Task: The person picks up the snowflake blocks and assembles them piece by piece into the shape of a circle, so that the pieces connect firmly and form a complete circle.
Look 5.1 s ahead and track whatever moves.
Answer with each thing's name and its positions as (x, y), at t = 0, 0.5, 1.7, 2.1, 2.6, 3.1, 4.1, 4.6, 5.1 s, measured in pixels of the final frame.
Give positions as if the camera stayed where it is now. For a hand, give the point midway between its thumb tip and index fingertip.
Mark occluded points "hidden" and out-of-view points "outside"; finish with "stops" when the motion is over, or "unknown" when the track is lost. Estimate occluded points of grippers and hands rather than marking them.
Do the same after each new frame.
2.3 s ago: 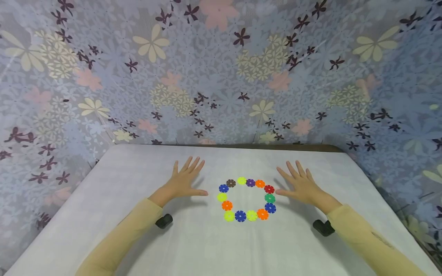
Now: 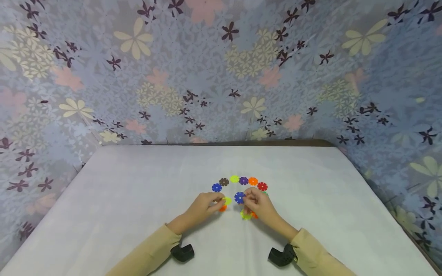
blue snowflake block: (240, 198) (238, 202) (235, 203) (233, 202) (233, 200) (234, 201) (234, 206) (233, 203) (233, 202)
lime yellow snowflake block: (246, 215) (246, 215) (246, 213) (244, 200) stops
right hand: (247, 196) (246, 199) (249, 211) (251, 200) stops

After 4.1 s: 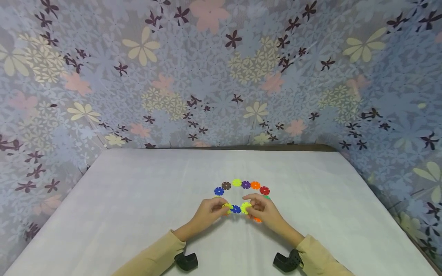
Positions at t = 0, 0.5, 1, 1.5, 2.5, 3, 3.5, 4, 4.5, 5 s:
lime yellow snowflake block: (229, 206) (227, 203) (226, 203) (227, 205) (228, 209) (228, 220) (224, 223) stops
blue snowflake block: (236, 209) (236, 207) (235, 205) (236, 207) (235, 205) (233, 213) (228, 215) stops
lime yellow snowflake block: (246, 208) (247, 204) (245, 206) (245, 206) (242, 203) (238, 205) (233, 207) (230, 205) stops
orange snowflake block: (258, 219) (258, 219) (258, 219) (258, 219) (258, 219) (257, 220) (256, 220) (255, 220) (251, 207) (239, 209)
right hand: (250, 205) (252, 203) (252, 206) (250, 204) (250, 203) (246, 204) (243, 205) (261, 219) (255, 211) (247, 209)

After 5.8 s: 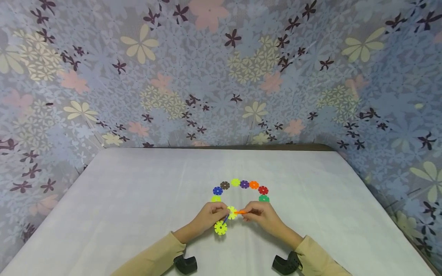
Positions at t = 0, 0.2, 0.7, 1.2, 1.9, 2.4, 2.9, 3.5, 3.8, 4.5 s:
lime yellow snowflake block: (220, 228) (221, 229) (225, 230) (228, 230) (227, 229) (223, 231) (223, 232) (224, 238) (217, 251) (229, 246)
blue snowflake block: (225, 219) (226, 221) (228, 221) (229, 220) (228, 219) (227, 220) (226, 222) (226, 228) (220, 239) (228, 236)
lime yellow snowflake block: (231, 212) (232, 214) (231, 212) (230, 211) (230, 210) (230, 212) (231, 214) (229, 220) (222, 230) (225, 225)
orange snowflake block: (240, 212) (241, 213) (238, 209) (237, 206) (237, 206) (237, 210) (238, 212) (235, 214) (229, 223) (229, 217)
blue snowflake block: hidden hidden hidden (266, 207) (249, 204) (248, 206) (246, 210) (241, 209) (236, 218) (233, 209)
right hand: (248, 214) (248, 215) (249, 203) (264, 209) (255, 203) (252, 204) (251, 208) (248, 207) (245, 215) (266, 203)

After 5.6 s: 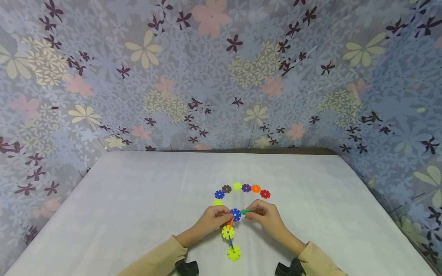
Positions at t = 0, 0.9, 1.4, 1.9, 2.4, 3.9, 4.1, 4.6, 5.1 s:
lime yellow snowflake block: (234, 253) (232, 256) (226, 240) (226, 243) (226, 244) (228, 247) (227, 247) (223, 249) (237, 259)
blue snowflake block: (231, 242) (230, 245) (222, 231) (223, 233) (223, 234) (225, 236) (224, 237) (221, 238) (230, 251)
lime yellow snowflake block: (228, 232) (227, 234) (218, 222) (219, 224) (220, 224) (222, 226) (221, 227) (219, 228) (223, 242)
orange snowflake block: (231, 223) (231, 225) (222, 212) (223, 215) (223, 215) (225, 217) (224, 217) (223, 219) (224, 231)
blue snowflake block: (235, 215) (236, 217) (226, 204) (228, 207) (228, 207) (229, 209) (229, 210) (229, 212) (223, 222)
green snowflake block: (246, 211) (245, 215) (233, 201) (236, 204) (236, 205) (238, 206) (237, 207) (236, 210) (227, 216)
orange snowflake block: hidden hidden hidden (246, 210) (245, 204) (247, 204) (247, 205) (243, 208) (234, 208)
left hand: (238, 216) (238, 218) (228, 205) (230, 206) (231, 207) (233, 209) (233, 209) (234, 211) (236, 209)
right hand: (250, 212) (248, 215) (232, 219) (246, 210) (250, 201) (252, 203) (252, 204) (248, 207) (243, 205)

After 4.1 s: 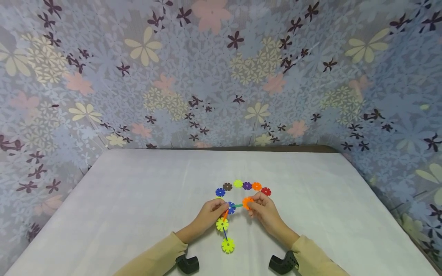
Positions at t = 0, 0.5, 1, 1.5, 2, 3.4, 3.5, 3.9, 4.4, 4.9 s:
lime yellow snowflake block: (228, 245) (224, 247) (238, 257) (237, 250) (245, 243) (247, 246) (246, 247) (244, 244) (244, 244) (248, 244)
blue snowflake block: (225, 235) (222, 236) (231, 248) (230, 243) (237, 238) stops
lime yellow snowflake block: (222, 225) (220, 227) (224, 240) (223, 237) (229, 234) (229, 240) stops
orange snowflake block: (225, 215) (224, 217) (225, 229) (222, 227) (226, 224) (225, 230) stops
blue snowflake block: (230, 208) (230, 210) (223, 220) (219, 217) (222, 214) (221, 220) stops
green snowflake block: (238, 205) (237, 208) (228, 214) (223, 209) (224, 206) (226, 212) (226, 211) (221, 208) stops
orange snowflake block: (248, 203) (244, 207) (234, 206) (227, 201) (227, 198) (231, 205) (230, 204) (225, 199) stops
lime yellow snowflake block: (219, 199) (219, 199) (219, 199) (225, 202) (231, 205) (236, 203) (236, 202) (233, 196) stops
blue snowflake block: (220, 192) (220, 192) (220, 192) (220, 192) (220, 192) (220, 192) (220, 192) (220, 192) (232, 202) (244, 195)
left hand: (234, 207) (235, 209) (237, 207) (232, 201) (230, 200) (234, 206) (234, 205) (230, 200) stops
right hand: (253, 202) (249, 205) (244, 203) (232, 213) (238, 210) (243, 204) (242, 201) (235, 208) (238, 206) (249, 191)

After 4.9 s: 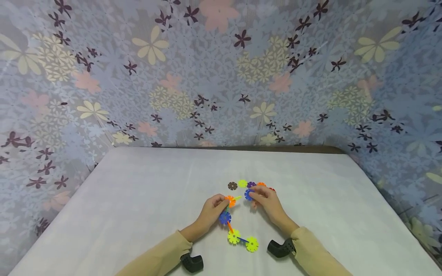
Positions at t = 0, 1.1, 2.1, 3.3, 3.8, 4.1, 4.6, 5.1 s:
lime yellow snowflake block: (252, 244) (253, 245) (260, 242) (260, 237) stops
blue snowflake block: (243, 240) (244, 240) (251, 242) (254, 242) stops
lime yellow snowflake block: (234, 237) (235, 238) (241, 242) (244, 246) stops
orange snowflake block: (230, 228) (230, 229) (234, 235) (235, 243) stops
blue snowflake block: (225, 218) (225, 220) (227, 227) (227, 238) stops
green snowflake block: (227, 210) (226, 211) (228, 218) (225, 228) stops
orange snowflake block: (230, 202) (230, 203) (230, 210) (223, 218) stops
lime yellow snowflake block: (238, 198) (237, 201) (234, 204) (229, 210) stops
blue snowflake block: (249, 195) (245, 198) (241, 199) (234, 204) stops
brown snowflake block: (232, 186) (232, 186) (232, 186) (244, 205) (247, 200) (244, 203) stops
right hand: (253, 191) (251, 195) (247, 196) (249, 207) (253, 197) (251, 202) (250, 204) (250, 206)

